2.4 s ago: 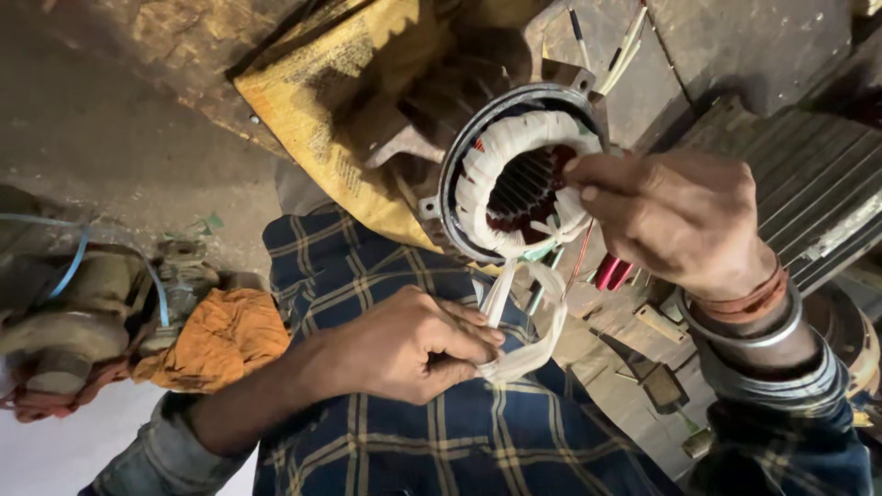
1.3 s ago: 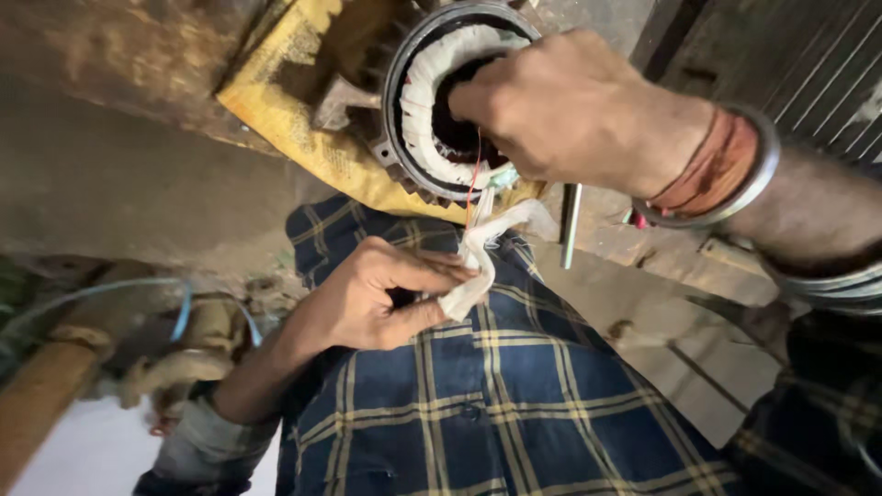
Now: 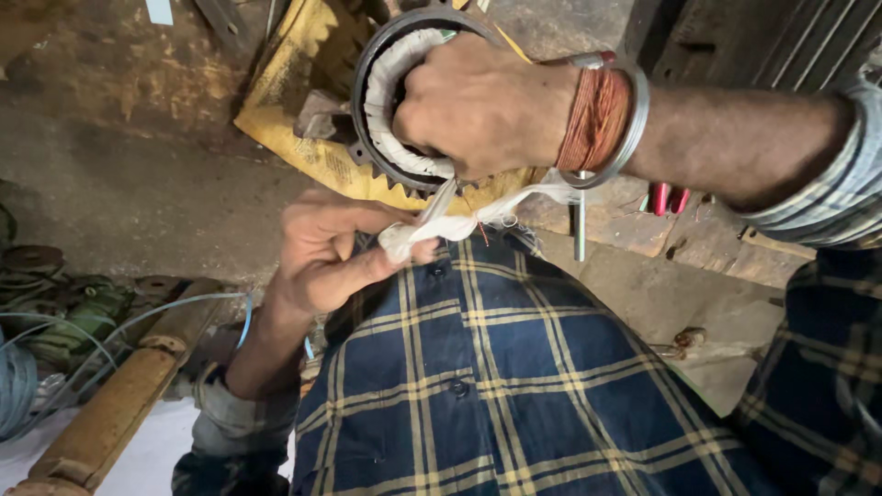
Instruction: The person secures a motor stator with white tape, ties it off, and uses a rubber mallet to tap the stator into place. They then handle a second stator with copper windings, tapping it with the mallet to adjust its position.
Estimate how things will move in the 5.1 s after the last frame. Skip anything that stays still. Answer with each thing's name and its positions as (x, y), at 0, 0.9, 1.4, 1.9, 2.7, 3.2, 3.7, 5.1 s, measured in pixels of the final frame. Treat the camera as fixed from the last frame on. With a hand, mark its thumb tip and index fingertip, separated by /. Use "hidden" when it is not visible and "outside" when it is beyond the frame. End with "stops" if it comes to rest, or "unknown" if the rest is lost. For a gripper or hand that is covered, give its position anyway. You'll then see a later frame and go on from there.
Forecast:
strip of white cotton tape: (434, 227) (419, 227) (424, 244) (434, 239) (524, 347) (582, 307) (557, 295) (447, 136)
thin copper wire needle: (481, 231) (505, 234) (519, 235) (539, 367) (563, 242) (580, 152) (561, 131) hidden
left hand: (395, 250)/(411, 226) (458, 355)/(464, 292) (437, 324)/(405, 340) (484, 373)/(431, 369) (498, 346)/(513, 278) (489, 289)/(501, 279) (488, 285)/(497, 281) (481, 173)/(454, 169)
right hand: (452, 148)/(441, 134) (539, 262)/(508, 235) (829, 88)/(795, 101) (611, 369)/(606, 379) (746, 242)/(770, 247) (568, 125)/(566, 125) (515, 116)/(506, 127) (506, 143)/(500, 128)

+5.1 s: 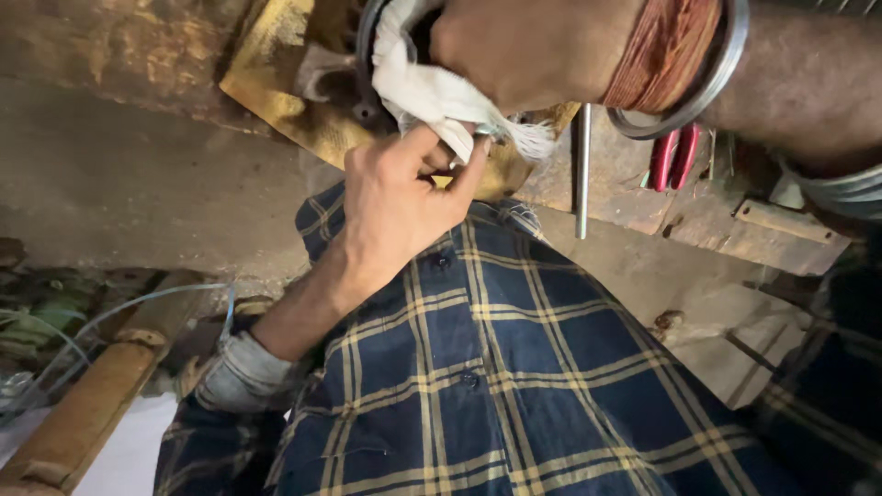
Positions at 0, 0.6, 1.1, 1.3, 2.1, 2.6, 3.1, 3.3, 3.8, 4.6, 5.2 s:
motor stator with white-taped windings: (407, 55) (407, 55) (407, 55) (404, 51) (401, 52) (400, 42) (393, 35) (403, 33) (407, 33) (454, 37) (454, 37)
strip of white cotton tape: (448, 107) (461, 163) (474, 159) (462, 138) (442, 149) (423, 150) (412, 115) (423, 121) (437, 133) (449, 121) (482, 99)
thin copper wire needle: hidden hidden hidden hidden hidden hidden hidden hidden hidden (570, 185) (626, 152)
left hand: (485, 147)/(455, 143) (480, 159)/(467, 146) (475, 167)/(464, 145) (477, 160)/(463, 148) (459, 168)/(457, 140) (459, 166)/(455, 146) (464, 158)/(453, 146) (475, 166)/(464, 147) (490, 163)/(485, 157) (454, 176)/(442, 145) (486, 112)/(490, 92)
right hand: (510, 115)/(503, 99) (461, 56)/(485, 21) (475, 88)/(468, 50) (474, 84)/(467, 45) (493, 75)/(480, 42) (509, 73)/(490, 45) (524, 75)/(500, 52) (531, 75)/(505, 55) (543, 64)/(512, 51) (675, 179)/(641, 195) (478, 182)/(493, 142)

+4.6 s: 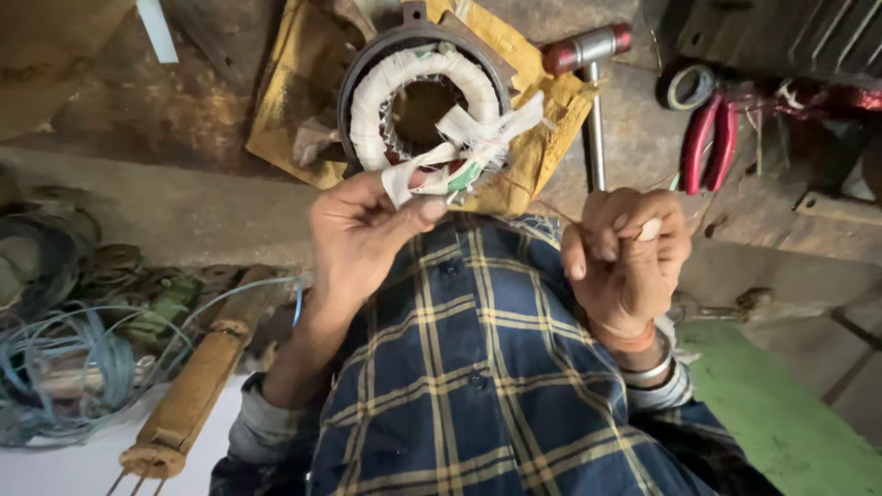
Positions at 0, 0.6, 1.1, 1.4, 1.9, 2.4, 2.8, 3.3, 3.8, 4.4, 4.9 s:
motor stator with white-taped windings: (425, 110) (425, 110) (425, 110) (432, 92) (433, 99) (432, 105) (415, 109) (421, 105) (422, 109) (428, 112) (429, 105)
strip of white cotton tape: (438, 158) (462, 141) (504, 147) (505, 162) (499, 158) (459, 127) (453, 160) (464, 139) (531, 230) (498, 192) (486, 179)
thin copper wire needle: (558, 214) (610, 180) (612, 130) (611, 145) (611, 154) (599, 106) hidden hidden hidden hidden hidden
left hand: (445, 211)/(436, 180) (461, 160)/(470, 133) (471, 208)/(462, 182) (479, 201)/(471, 205) (471, 195)/(471, 187) (472, 202)/(455, 205) (475, 217)/(461, 190) (467, 198)/(454, 167) (476, 188)/(456, 162) (478, 184)/(457, 152) (483, 180)/(463, 149)
right hand: (663, 206)/(632, 220) (469, 215)/(479, 177) (508, 209)/(512, 192) (512, 226)/(516, 208) (500, 209)/(512, 191) (469, 162)/(480, 151) (451, 142)/(448, 124) (527, 178)/(558, 195) (585, 279)/(599, 301) (495, 204)/(509, 209) (560, 193)/(534, 233)

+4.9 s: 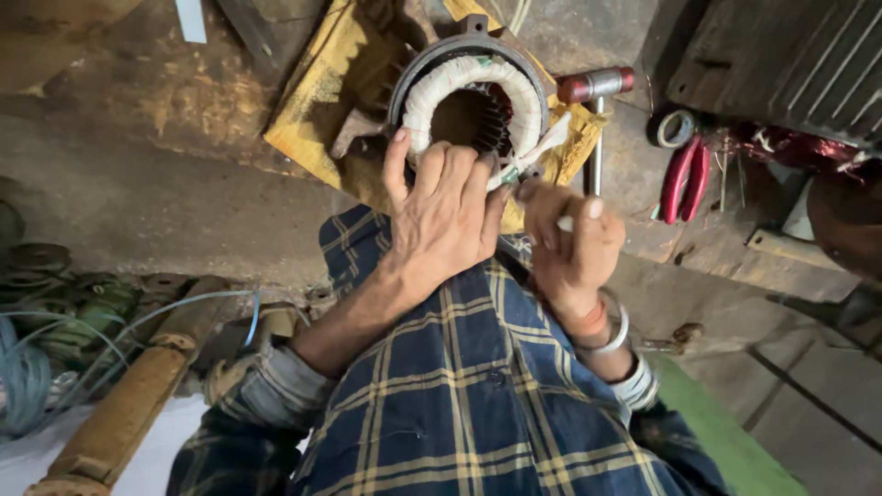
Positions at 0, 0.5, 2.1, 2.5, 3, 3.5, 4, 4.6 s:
motor stator with white-taped windings: (469, 113) (467, 119) (444, 102) (454, 90) (470, 108) (473, 116) stops
strip of white cotton tape: (521, 186) (515, 211) (477, 216) (483, 216) (488, 224) (484, 268) (532, 268) (523, 298)
left hand: (505, 191)/(489, 159) (499, 198)/(483, 186) (612, 122)/(589, 22) (545, 99)/(518, 84) (543, 105)/(518, 112) (471, 216)/(485, 209) (477, 219)/(482, 211) (506, 292)/(531, 286)
right hand: (596, 202)/(560, 241) (584, 264)/(568, 310) (490, 266)/(482, 282) (507, 261)/(488, 275) (490, 290)/(479, 299) (491, 317)/(499, 298) (545, 281)/(574, 275) (566, 327)/(573, 315)

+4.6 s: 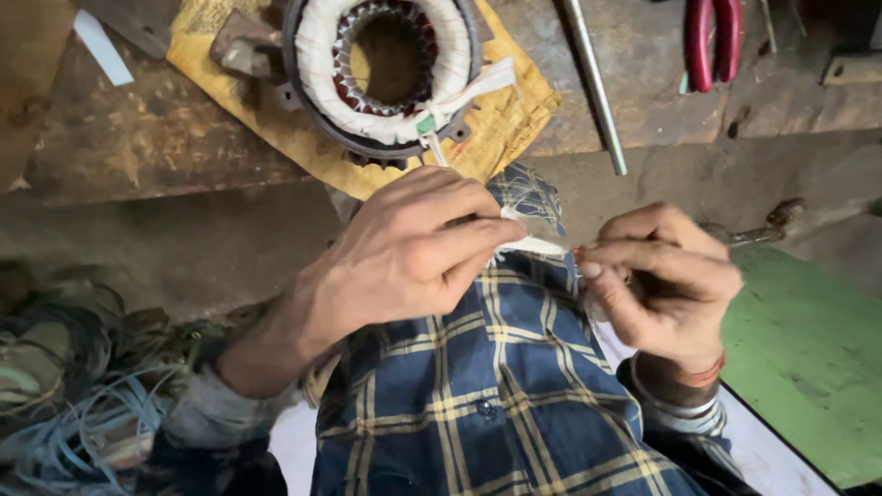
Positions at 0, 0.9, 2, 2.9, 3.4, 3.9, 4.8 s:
motor stator with white-taped windings: (383, 62) (383, 62) (383, 62) (376, 38) (367, 25) stops
strip of white cotton tape: (524, 241) (512, 187) (539, 262) (461, 177) (447, 177) (459, 186) (437, 206)
thin copper wire needle: (579, 255) (649, 176) (717, 328) (560, 296) hidden hidden hidden
left hand: (498, 241)/(523, 225) (538, 200)/(538, 175) (464, 266)/(470, 272) (429, 181)/(437, 166) (443, 180)/(429, 173) (442, 195)/(449, 173) (413, 167)/(417, 156)
right hand: (591, 260)/(594, 243) (568, 162)/(553, 160) (617, 282)/(620, 276) (524, 238)/(517, 208) (490, 175)/(491, 142) (476, 232)/(490, 215) (463, 175)/(447, 136)

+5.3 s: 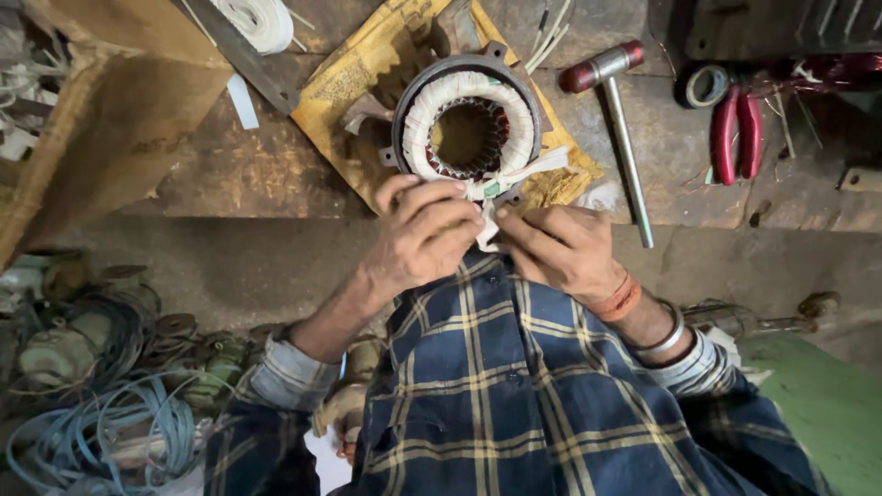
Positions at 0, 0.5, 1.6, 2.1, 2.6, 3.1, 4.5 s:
strip of white cotton tape: (488, 231) (507, 268) (600, 232) (594, 218) (567, 222) (554, 190) (487, 259)
thin copper wire needle: hidden hidden outside (689, 72) (632, 78) (655, 178) (618, 377)
left hand: (476, 230)/(482, 225) (494, 242)/(497, 239) (524, 239)/(529, 221) (533, 266)/(540, 237) (554, 265)/(551, 245) (547, 237)/(538, 226) (546, 382)/(535, 362)
right hand: (506, 238)/(499, 214) (522, 278)/(524, 270) (714, 220)/(719, 256) (626, 147)/(663, 183) (560, 177)/(619, 191) (597, 236)/(611, 226) (710, 386)/(705, 391)

